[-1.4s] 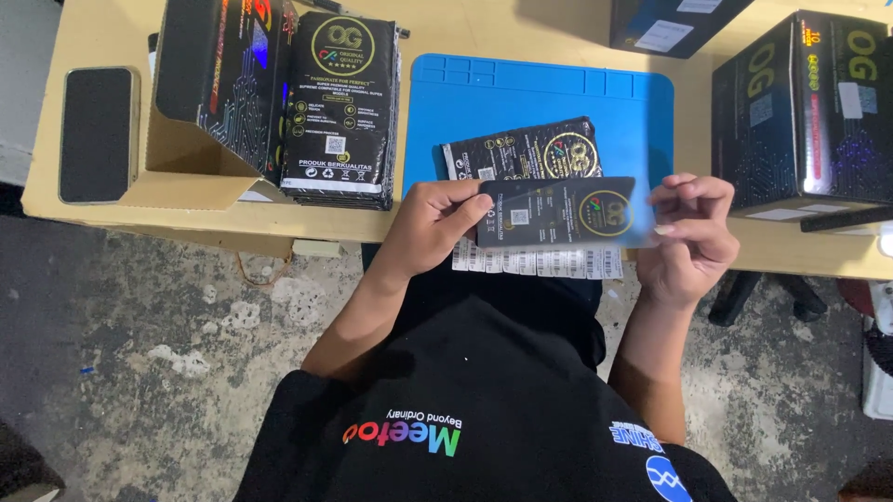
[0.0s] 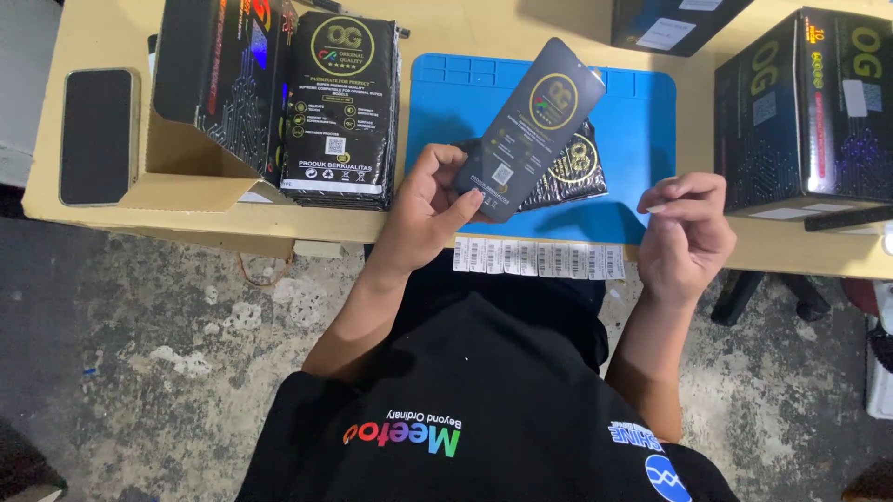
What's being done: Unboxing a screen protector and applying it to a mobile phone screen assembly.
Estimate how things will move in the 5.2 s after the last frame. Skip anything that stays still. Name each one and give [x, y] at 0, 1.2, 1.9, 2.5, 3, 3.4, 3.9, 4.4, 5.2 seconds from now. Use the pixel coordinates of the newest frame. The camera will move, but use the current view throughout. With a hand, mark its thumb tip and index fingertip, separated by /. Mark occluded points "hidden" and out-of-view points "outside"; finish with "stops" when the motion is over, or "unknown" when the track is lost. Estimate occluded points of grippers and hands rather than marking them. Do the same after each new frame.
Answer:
phone screen assembly: [530, 130] [524, 126] [527, 129] [528, 131] [528, 131] [529, 132] [530, 133] [529, 133] [538, 161]
left hand: [480, 193]/[471, 169] [479, 202]/[464, 178] [475, 204]/[464, 179] [477, 205]/[465, 181] [476, 205]/[464, 180] [476, 205]/[464, 183] [479, 206]/[465, 183] [480, 206]/[466, 183] [481, 227]/[467, 208]
right hand: [662, 207]/[657, 211] [654, 210]/[647, 201] [650, 213]/[640, 205] [650, 213]/[636, 209] [647, 212]/[635, 209] [646, 214]/[634, 211] [644, 212]/[633, 209] [640, 211]/[630, 209] [592, 150]/[572, 130]

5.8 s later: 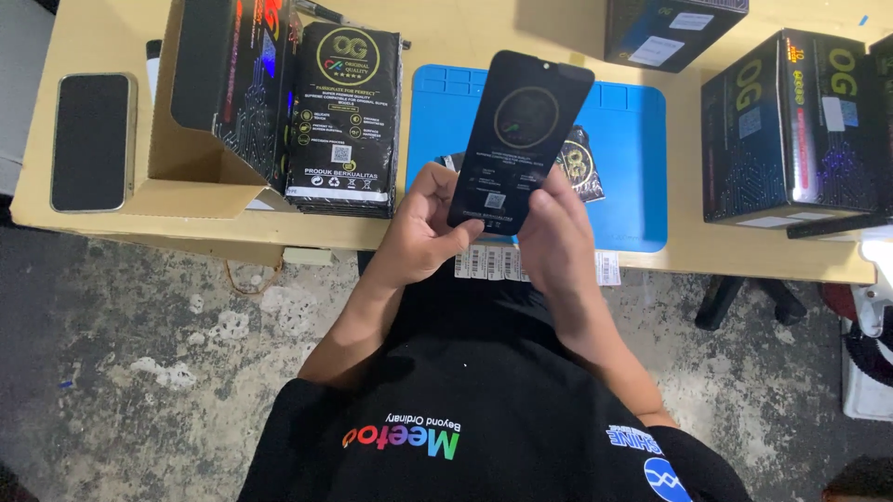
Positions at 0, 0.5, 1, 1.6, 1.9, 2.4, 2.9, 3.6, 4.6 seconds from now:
phone screen assembly: [519, 145] [532, 156] [524, 153] [514, 143] [513, 137] [515, 136] [493, 123] [497, 122] [515, 131]
left hand: [478, 223]/[461, 201] [487, 229]/[464, 207] [477, 222]/[457, 205] [482, 219]/[456, 203] [476, 216]/[454, 201] [478, 216]/[455, 199] [475, 208]/[453, 191] [473, 204]/[453, 184] [475, 197]/[480, 176]
right hand: [534, 196]/[522, 149] [543, 180]/[522, 167] [582, 173]/[521, 155] [510, 189]/[500, 174] [549, 177]/[503, 155] [535, 179]/[502, 155] [497, 196]/[485, 165] [545, 178]/[497, 169] [500, 198]/[494, 181]

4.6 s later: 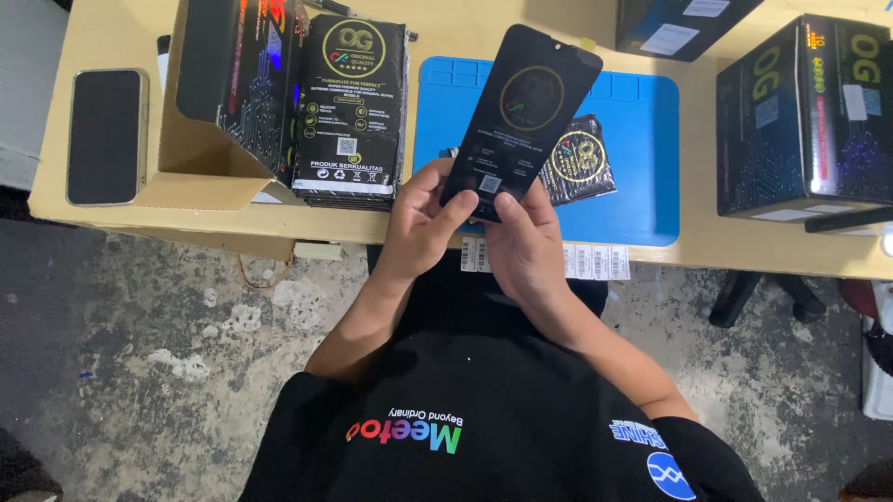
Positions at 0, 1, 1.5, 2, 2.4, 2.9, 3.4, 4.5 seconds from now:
phone screen assembly: [519, 125] [533, 134] [525, 142] [539, 132] [535, 139] [531, 142] [543, 138] [453, 127]
left hand: [479, 192]/[484, 171] [472, 191]/[496, 163] [460, 184]/[480, 161] [447, 185]/[488, 168] [476, 190]/[498, 182] [452, 176]/[480, 170] [460, 195]/[464, 131] [442, 203]/[451, 130]
right hand: [504, 193]/[498, 176] [510, 203]/[508, 182] [502, 204]/[497, 185] [523, 201]/[521, 184] [510, 206]/[507, 189] [507, 211]/[504, 188] [520, 210]/[521, 183] [464, 283]/[447, 245]

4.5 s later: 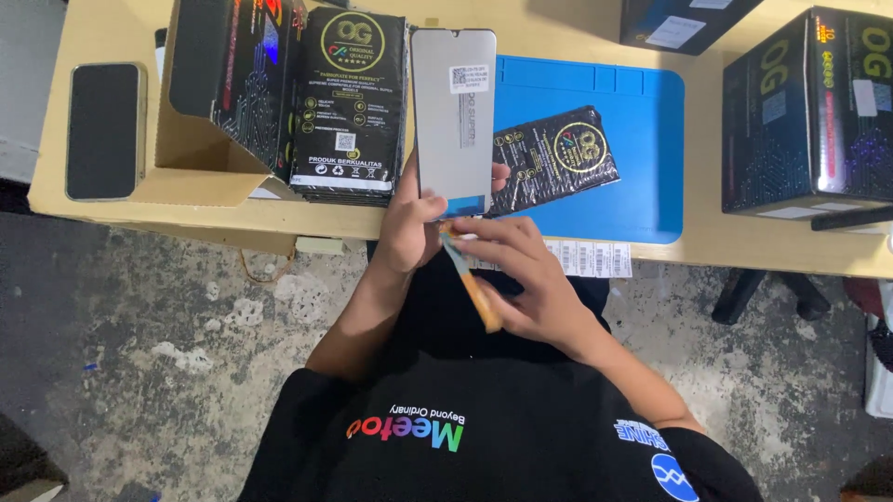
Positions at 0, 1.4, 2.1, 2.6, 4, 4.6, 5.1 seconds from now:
phone screen assembly: [455, 123] [461, 130] [464, 132] [508, 170] [512, 175] [519, 188] [480, 143]
white barcode sticker: [621, 259] [621, 259] [699, 268] [519, 219] hidden [500, 189] [464, 147]
left hand: [443, 200]/[453, 125] [460, 241]/[464, 130] [459, 228]/[474, 138] [462, 255]/[503, 178] [453, 244]/[494, 173] [466, 255]/[516, 193] [467, 238]/[481, 156]
right hand: [466, 282]/[448, 244] [653, 286]/[625, 284] [731, 303]/[687, 291] [518, 252]/[551, 245] [489, 177]/[565, 188] [481, 202]/[622, 91] [508, 318]/[540, 288]

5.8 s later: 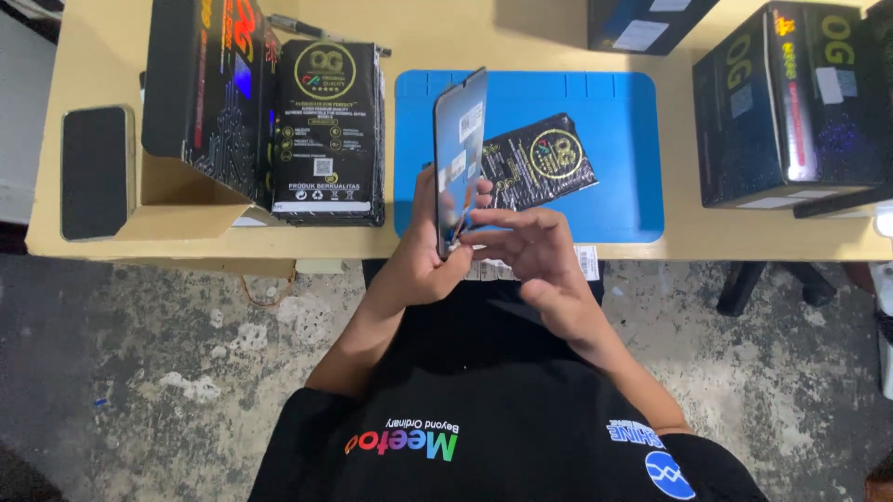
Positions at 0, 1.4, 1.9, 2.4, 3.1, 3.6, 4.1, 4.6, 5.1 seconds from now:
phone screen assembly: [459, 160] [693, 159] [681, 167] [684, 153] [608, 175] [609, 176] hidden hidden hidden
black OG foil pouch: [525, 166] [510, 182] [512, 196] [519, 176] [519, 180] [520, 179] [511, 167] [477, 139] [493, 146]
left hand: [462, 245]/[453, 160] [471, 231]/[490, 143] [461, 219]/[499, 168] [490, 229]/[494, 140] [490, 237]/[485, 130] [483, 236]/[481, 132] [504, 242]/[463, 128] [471, 220]/[440, 112] [483, 214]/[455, 178]
right hand: [528, 294]/[517, 224] [671, 179]/[702, 154] [657, 198]/[688, 164] [622, 192]/[648, 147] [533, 243]/[567, 173] [548, 244]/[592, 146] [549, 242]/[552, 205] [546, 240]/[561, 220] [546, 245]/[538, 222]

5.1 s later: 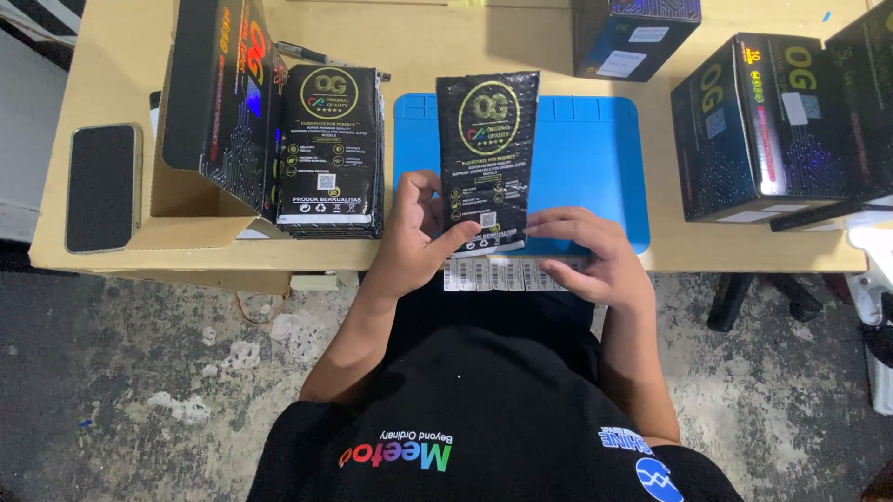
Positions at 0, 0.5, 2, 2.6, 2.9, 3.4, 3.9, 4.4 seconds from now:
black OG foil pouch: [486, 163] [531, 195] [639, 160] stops
black OG foil pouch: [328, 144] [328, 144] [328, 144] [328, 144] [331, 143] [357, 196] [504, 233] [505, 211]
left hand: [477, 227]/[450, 193] [501, 276]/[486, 222] [498, 258]/[500, 240] [338, 241]/[309, 203] [355, 234]/[324, 187] [361, 271]/[348, 254] [432, 257]/[438, 266] [472, 258]/[430, 167]
right hand: [537, 256]/[529, 234] [544, 256]/[543, 233] [642, 222]/[661, 206] [632, 219]/[627, 223] [606, 221]/[604, 226] [605, 211]/[597, 217] [627, 242]/[630, 225] [577, 243]/[603, 238]

